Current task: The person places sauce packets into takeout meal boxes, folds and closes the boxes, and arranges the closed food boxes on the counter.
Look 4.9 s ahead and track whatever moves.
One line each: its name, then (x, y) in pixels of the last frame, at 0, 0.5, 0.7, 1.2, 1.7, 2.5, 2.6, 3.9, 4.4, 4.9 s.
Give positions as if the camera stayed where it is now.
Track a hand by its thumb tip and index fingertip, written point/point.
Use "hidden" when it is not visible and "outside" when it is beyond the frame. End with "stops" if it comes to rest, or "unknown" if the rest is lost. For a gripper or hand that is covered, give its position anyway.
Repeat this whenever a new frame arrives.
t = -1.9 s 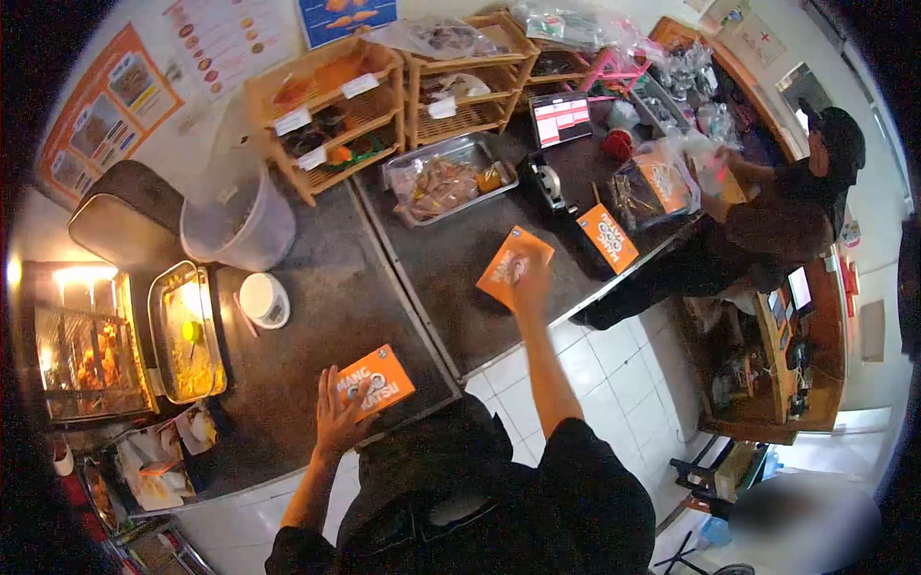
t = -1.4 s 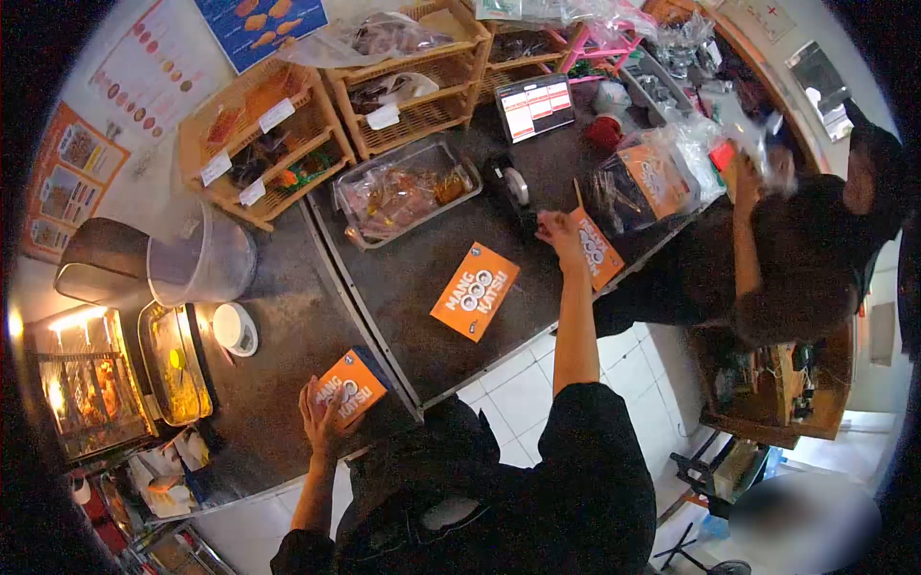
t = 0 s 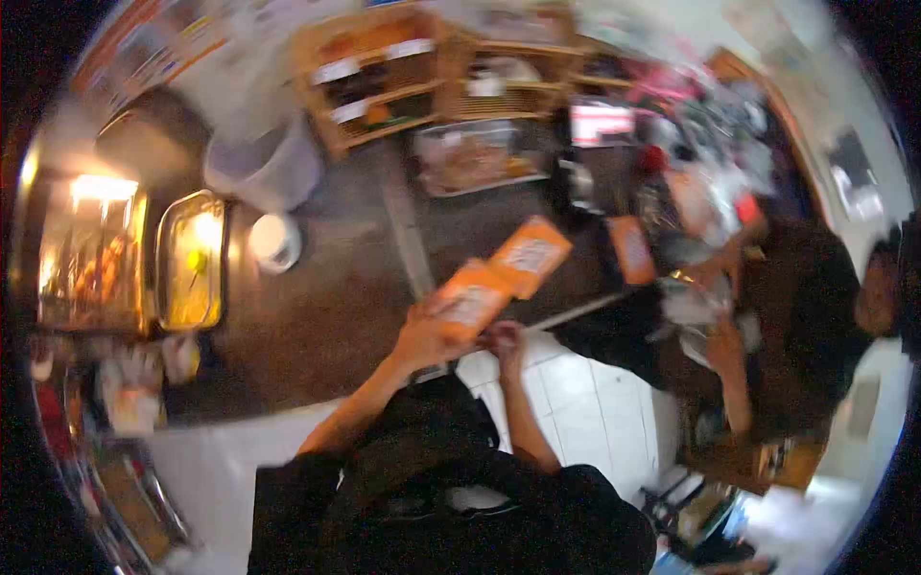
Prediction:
orange Mang Katsu meal box: (180, 356) (180, 356) (191, 349) (205, 379) (246, 370) (261, 363) (257, 367) (298, 337) (316, 324) (315, 325)
left hand: (469, 345)/(464, 305) (198, 399)/(195, 400) (181, 379)/(180, 377) (190, 397)/(186, 389) (224, 382)/(227, 373) (240, 367)/(243, 351) (241, 377)/(231, 354) (311, 366)/(288, 336) (329, 351)/(308, 322) (331, 349)/(309, 320)
right hand: (499, 329)/(497, 328) (312, 349)/(310, 345) (185, 357)/(167, 339) (243, 394)/(223, 383) (258, 366)/(273, 351) (270, 366)/(286, 348) (269, 371)/(278, 347) (565, 236)/(570, 231) (587, 200)/(589, 205) (587, 226)/(591, 234)

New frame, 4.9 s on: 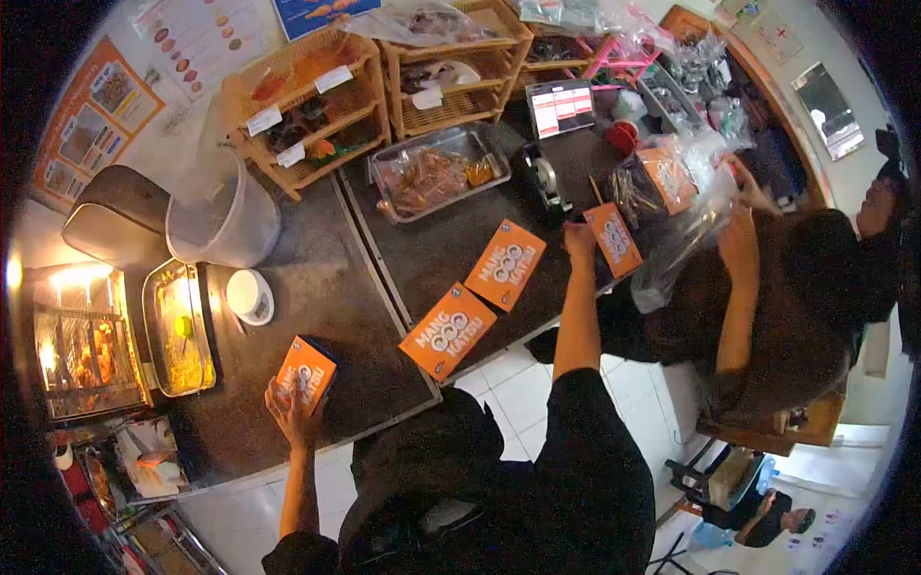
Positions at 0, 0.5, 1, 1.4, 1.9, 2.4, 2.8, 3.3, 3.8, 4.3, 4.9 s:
orange Mang Katsu meal box: (304, 377) (305, 375) (309, 394) (317, 398) stops
orange Mang Katsu meal box: (174, 467) (174, 467) (174, 467) (174, 467) (173, 461) (194, 461) (223, 444) (252, 432) (253, 437) (243, 436) (241, 439)
left hand: (324, 397)/(296, 374) (321, 404)/(295, 377) (302, 431)/(283, 399) (291, 453)/(275, 415) (149, 481)/(144, 477) (180, 466)/(173, 462) (185, 472)/(181, 467) (212, 457)/(207, 443) (217, 455)/(223, 446) (210, 443)/(222, 444) (227, 468)/(207, 444)
right hand: (563, 222)/(569, 229) (412, 356)/(406, 361) (313, 414)/(325, 409) (361, 415)/(368, 410) (214, 435)/(211, 431) (173, 470)/(149, 451) (231, 470)/(210, 465) (241, 431)/(252, 420) (244, 443)/(253, 425) (229, 445)/(242, 433) (248, 471)/(222, 449)

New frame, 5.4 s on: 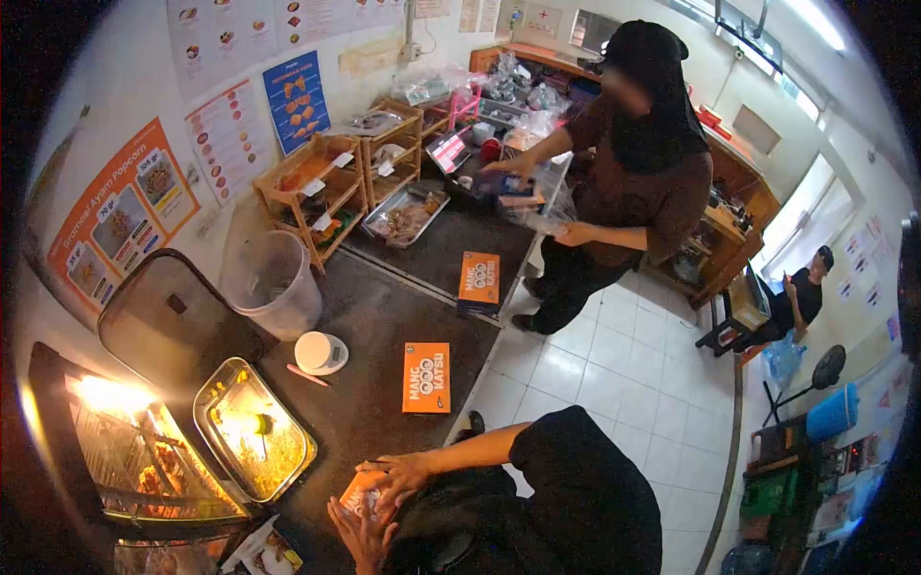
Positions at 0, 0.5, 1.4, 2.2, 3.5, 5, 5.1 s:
orange Mang Katsu meal box: (368, 496) (359, 465) (356, 429) (357, 422) (374, 445) (420, 328) (423, 313)
orange Mang Katsu meal box: (268, 552) (268, 552) (268, 552) (268, 552) (268, 552) (328, 512) (345, 492)
left hand: (375, 514)/(364, 494) (381, 476)/(353, 465) (376, 437)/(348, 433) (376, 433)/(348, 433) (390, 473)/(362, 454) (321, 539)/(315, 539) (336, 521)/(326, 520)
right hand: (400, 507)/(379, 508) (429, 342)/(419, 333) (474, 200)/(489, 190) (469, 222)/(471, 226) (405, 455)/(414, 452) (416, 366)/(399, 357) (394, 367)/(380, 351)

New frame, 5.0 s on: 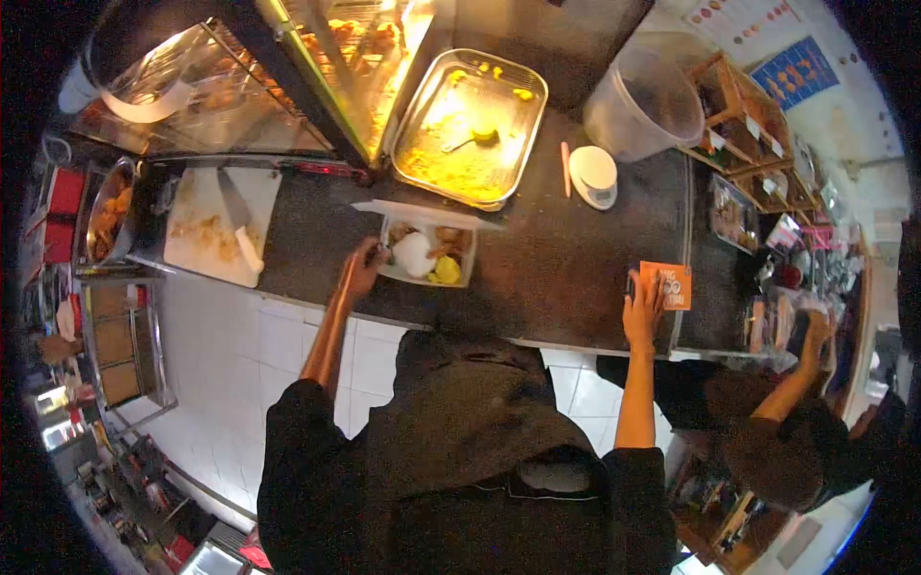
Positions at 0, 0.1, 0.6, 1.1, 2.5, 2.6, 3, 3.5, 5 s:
orange Mang Katsu meal box: (427, 250) (467, 265) (518, 280) (521, 290) (515, 293) (526, 296) (602, 301) (676, 315) (695, 312)
left hand: (386, 252)/(380, 243) (422, 263)/(415, 249) (494, 281)/(475, 243) (474, 278)/(472, 263) (497, 333)/(525, 289) (499, 328)/(528, 288) (577, 335)/(606, 303) (652, 342)/(676, 313) (678, 337)/(695, 313)
right hand: (627, 293)/(634, 274) (629, 275)/(640, 256) (537, 296)/(552, 269) (561, 298)/(558, 302) (526, 331)/(518, 309) (528, 333)/(524, 307) (596, 337)/(595, 318) (760, 286)/(763, 289) (733, 325)/(726, 323)

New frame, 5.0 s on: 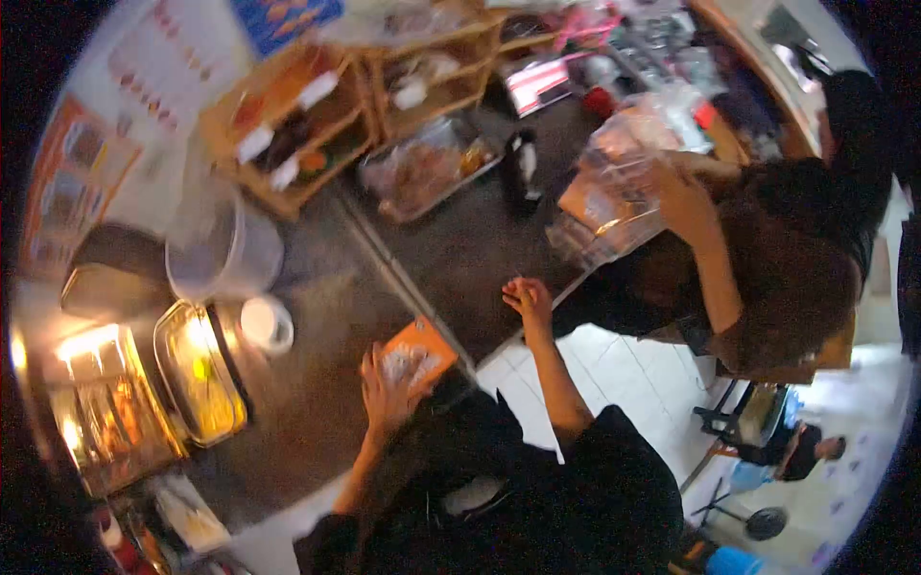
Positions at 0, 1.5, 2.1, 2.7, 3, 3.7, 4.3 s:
orange Mang Katsu meal box: (414, 358) (484, 327) (460, 365) hidden hidden hidden hidden
left hand: (430, 389)/(419, 354) (479, 368)/(471, 332) (447, 436)/(444, 405) outside outside unknown
right hand: (519, 281)/(515, 282) (506, 348)/(504, 341) (423, 330)/(412, 302) (286, 527)/(287, 514) outside/(274, 573) outside outside

